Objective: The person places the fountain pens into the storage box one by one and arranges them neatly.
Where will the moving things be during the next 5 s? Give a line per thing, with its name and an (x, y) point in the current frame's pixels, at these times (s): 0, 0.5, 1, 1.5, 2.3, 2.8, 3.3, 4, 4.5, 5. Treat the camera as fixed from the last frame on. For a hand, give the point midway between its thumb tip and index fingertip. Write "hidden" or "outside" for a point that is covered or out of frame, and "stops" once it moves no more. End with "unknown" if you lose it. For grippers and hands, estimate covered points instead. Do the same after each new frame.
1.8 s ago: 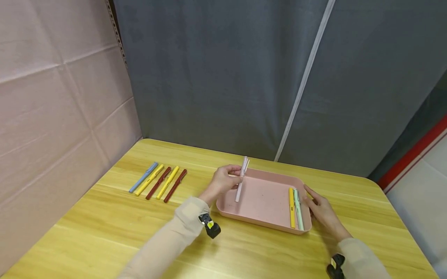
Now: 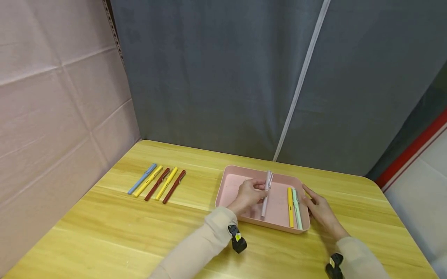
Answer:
pale lavender fountain pen: (266, 195) (271, 198) (275, 200) (278, 202) (281, 204) stops
left hand: (269, 189) (275, 194) (279, 197) (280, 200) (283, 203) stops

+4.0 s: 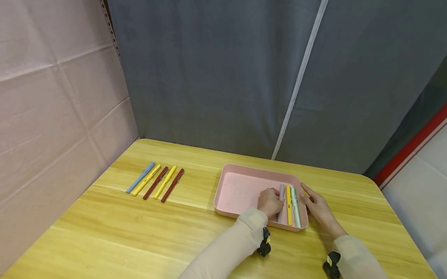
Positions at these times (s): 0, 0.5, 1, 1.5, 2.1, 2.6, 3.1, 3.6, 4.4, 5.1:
left hand: (281, 202) (282, 201) (282, 201) (284, 201) (284, 201) (284, 201) (283, 197) (282, 195) (274, 187) (260, 178)

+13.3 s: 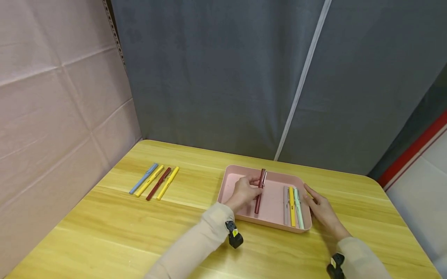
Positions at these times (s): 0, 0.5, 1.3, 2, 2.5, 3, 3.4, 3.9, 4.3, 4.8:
dark red fountain pen: (260, 191) (267, 195) (274, 199) (278, 201) (278, 203) stops
left hand: (263, 186) (270, 190) (277, 194) (280, 197) (280, 199) (280, 203) (281, 202) (282, 202) (282, 202) (280, 197)

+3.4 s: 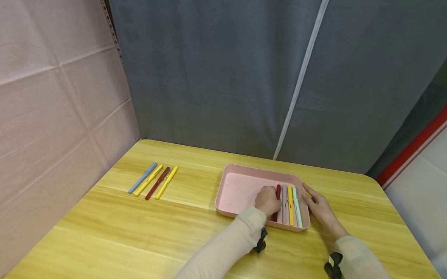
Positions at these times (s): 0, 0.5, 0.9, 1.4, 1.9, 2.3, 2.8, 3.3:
left hand: (280, 201) (280, 201) (280, 201) (279, 196) (278, 190) (273, 186) (264, 181) (252, 176)

